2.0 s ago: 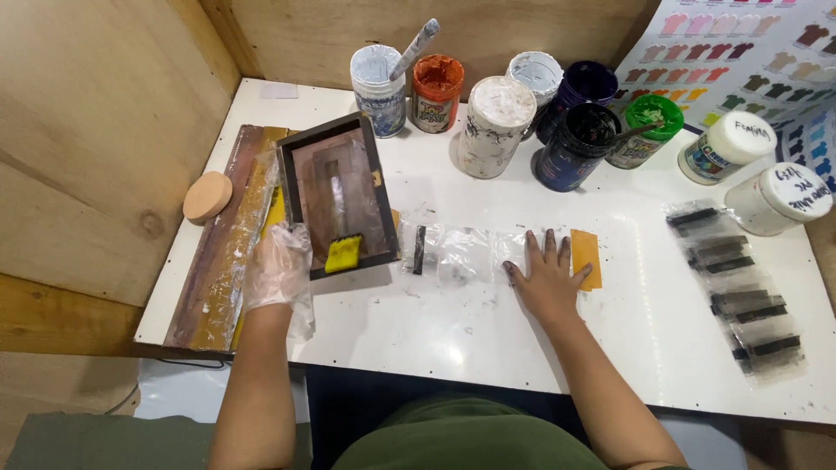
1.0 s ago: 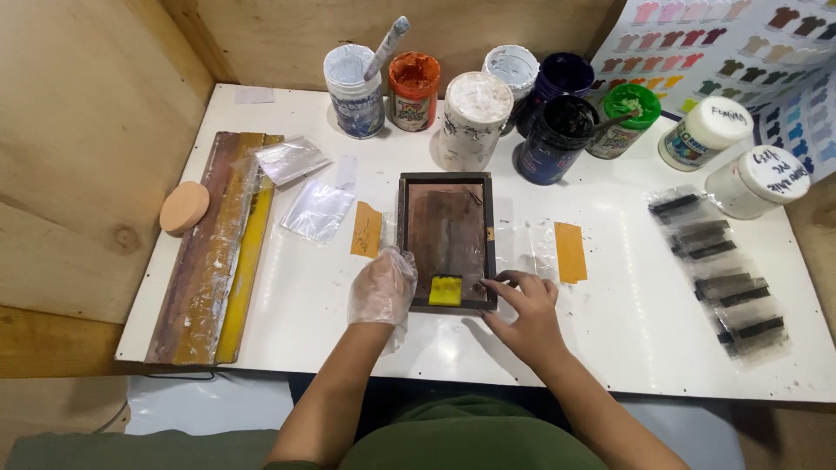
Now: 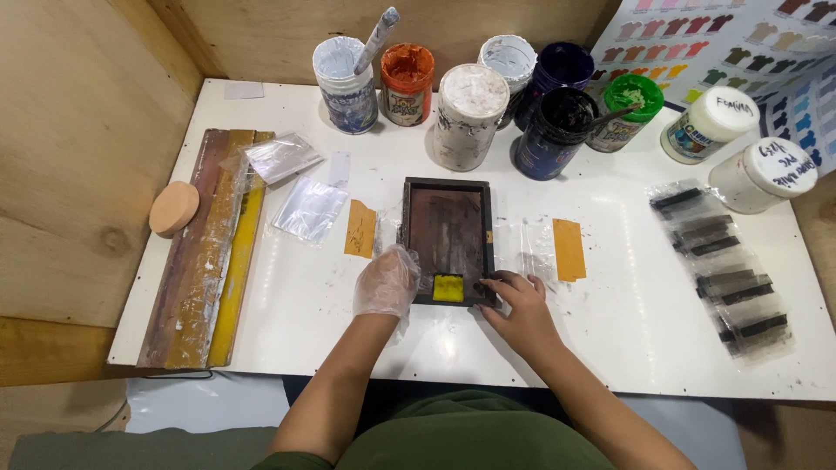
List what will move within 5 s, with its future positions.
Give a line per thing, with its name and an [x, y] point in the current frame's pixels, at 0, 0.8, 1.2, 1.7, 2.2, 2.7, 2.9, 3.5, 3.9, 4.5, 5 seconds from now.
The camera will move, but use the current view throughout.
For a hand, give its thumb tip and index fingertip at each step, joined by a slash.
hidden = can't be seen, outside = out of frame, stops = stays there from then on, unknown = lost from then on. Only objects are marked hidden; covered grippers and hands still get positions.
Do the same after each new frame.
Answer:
small yellow squeegee: [448, 287] [448, 287] [448, 287] [447, 291] [468, 250] [486, 246] [489, 245] [523, 248] [455, 273] [453, 293] [453, 293]
left hand: [409, 274]/[402, 273] [407, 275]/[401, 275] [409, 275]/[404, 277] [405, 281]/[393, 289] [403, 285]/[393, 290] [406, 285]/[395, 286] [404, 288]/[394, 287] [400, 285]/[392, 280] [402, 282]/[394, 284] [400, 287]/[393, 288] [399, 288]/[392, 288]
right hand: [483, 309]/[482, 284] [483, 310]/[483, 287] [483, 309]/[482, 286] [453, 316]/[451, 288] [475, 256]/[480, 253] [500, 248]/[500, 244] [503, 245]/[505, 240] [539, 251]/[539, 246] [466, 279]/[466, 270] [592, 189]/[637, 164] [627, 111]/[622, 101]

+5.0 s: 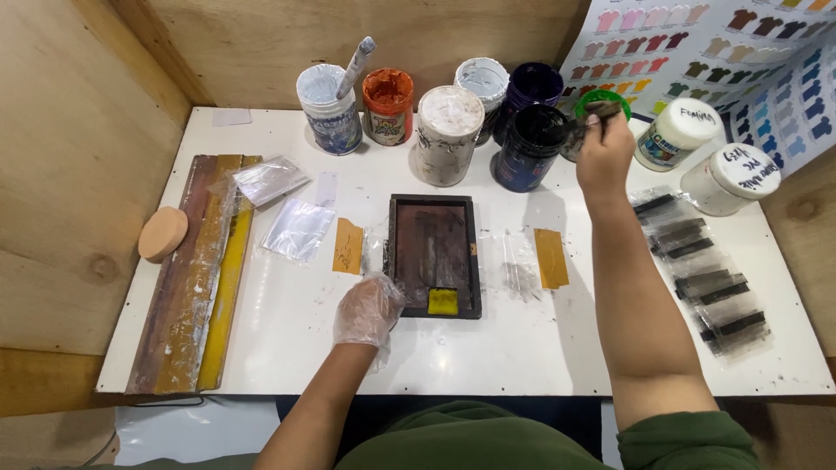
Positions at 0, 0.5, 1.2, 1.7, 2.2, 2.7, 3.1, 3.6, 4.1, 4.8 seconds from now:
small yellow squeegee: [443, 302] [443, 302] [443, 302] [443, 302] [443, 302] [443, 302] [443, 302] [443, 302] [442, 296] [441, 276]
long stirring stick coated in black ink: [577, 123] [577, 115] [498, 219] [497, 221] [498, 221] [505, 217] [597, 153] [567, 137] stops
right hand: [598, 117]/[592, 109] [609, 106]/[594, 101] [549, 219]/[540, 216] [539, 225]/[529, 217] [541, 227]/[531, 217] [555, 226]/[548, 219] [644, 201]/[639, 183] [589, 134]/[597, 127] [435, 308]/[439, 286] [453, 287]/[447, 276]

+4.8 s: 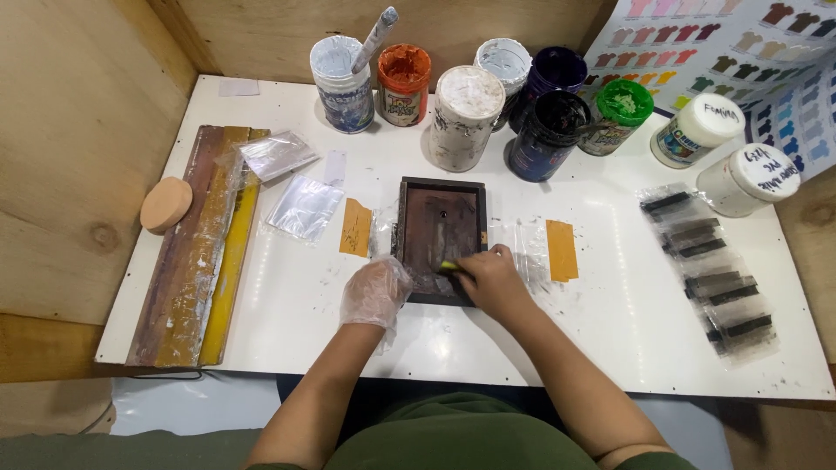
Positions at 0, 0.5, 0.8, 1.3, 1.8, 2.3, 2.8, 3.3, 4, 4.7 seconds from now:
small yellow squeegee: [449, 266] [449, 212] [447, 222] [448, 211] [447, 234] [446, 250] [441, 251] [444, 235] [450, 259] [472, 226]
right hand: [461, 278]/[456, 267] [462, 216]/[457, 210] [459, 225]/[452, 220] [462, 213]/[455, 208] [462, 235]/[453, 233] [462, 250]/[455, 251] [450, 250]/[448, 254] [457, 232]/[453, 235] [467, 259]/[457, 257] [478, 235]/[483, 227]

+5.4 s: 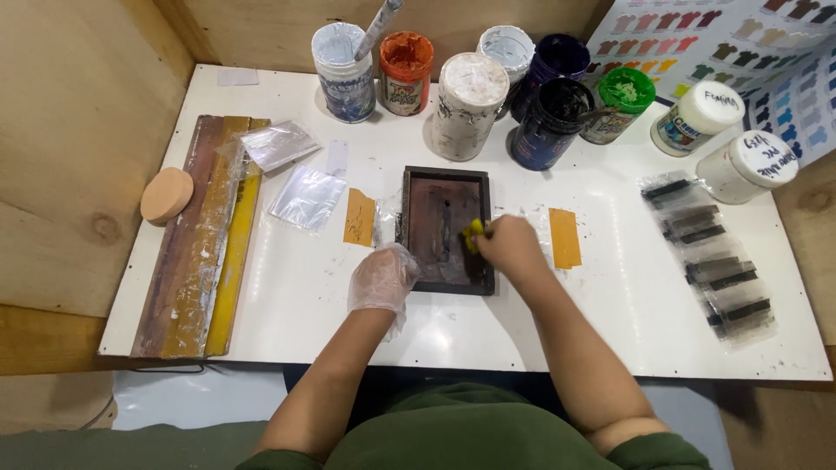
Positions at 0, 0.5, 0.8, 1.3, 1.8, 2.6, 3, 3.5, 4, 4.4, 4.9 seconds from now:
small yellow squeegee: [473, 234] [480, 240] [483, 244] [480, 251] [486, 242] [479, 252] [461, 259] [470, 247] [474, 260] [477, 249] [471, 249]
right hand: [478, 240]/[486, 239] [476, 241]/[485, 242] [482, 254]/[492, 254] [488, 259]/[494, 255] [489, 247]/[496, 244] [486, 252]/[490, 257] [466, 264]/[474, 264] [476, 252]/[484, 251] [476, 270]/[484, 269] [479, 257]/[487, 258] [473, 254]/[483, 254]

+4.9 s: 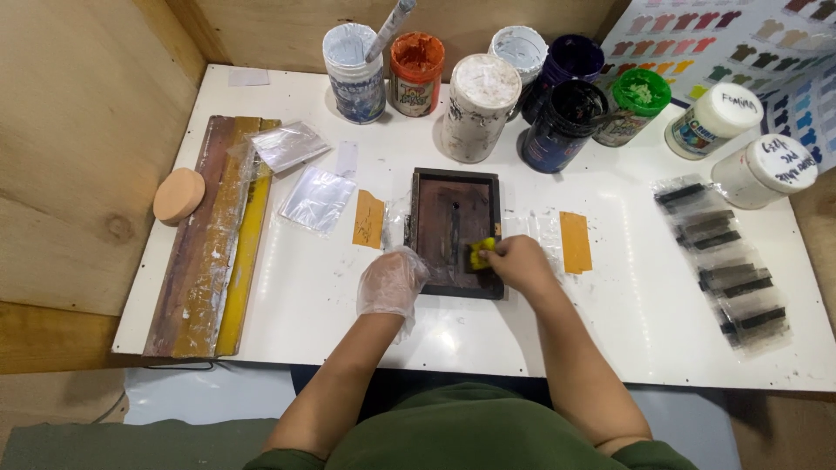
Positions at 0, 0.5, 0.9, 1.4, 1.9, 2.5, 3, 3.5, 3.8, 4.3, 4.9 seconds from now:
small yellow squeegee: [481, 253] [485, 242] [474, 242] [472, 242] [471, 252] [479, 253] [473, 254] [472, 254] [489, 253] [484, 230] [488, 205]
right hand: [483, 258]/[492, 258] [488, 246]/[495, 246] [481, 247]/[489, 241] [481, 246]/[485, 240] [477, 260]/[483, 256] [483, 258]/[490, 255] [481, 258]/[486, 256] [477, 258]/[485, 255] [496, 258]/[502, 253] [489, 235]/[495, 232] [493, 209]/[501, 204]

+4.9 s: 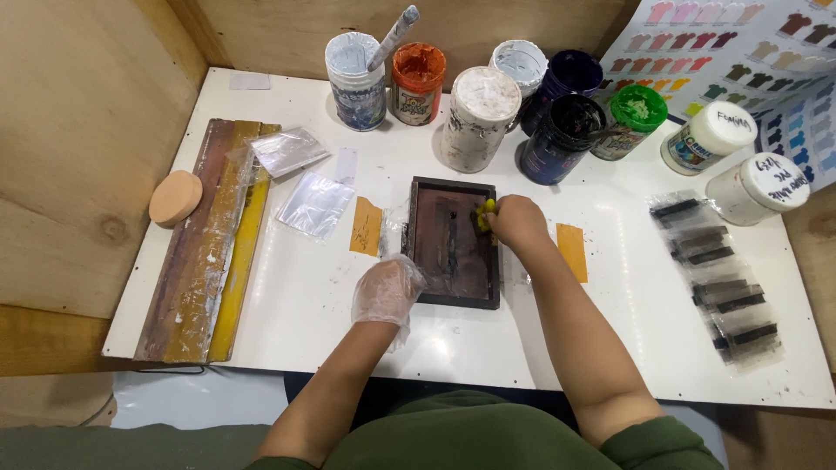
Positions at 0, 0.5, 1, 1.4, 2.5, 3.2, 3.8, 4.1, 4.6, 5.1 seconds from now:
small yellow squeegee: [486, 214] [484, 192] [476, 210] [464, 232] [474, 234] [460, 239] [454, 230] stops
right hand: [490, 218]/[498, 213] [491, 193]/[497, 189] [485, 210]/[487, 205] [474, 232]/[475, 224] [481, 237]/[487, 231] [468, 242]/[473, 236] [469, 239]/[471, 232] [472, 242]/[476, 236] [467, 233]/[463, 239] [471, 232]/[472, 234]

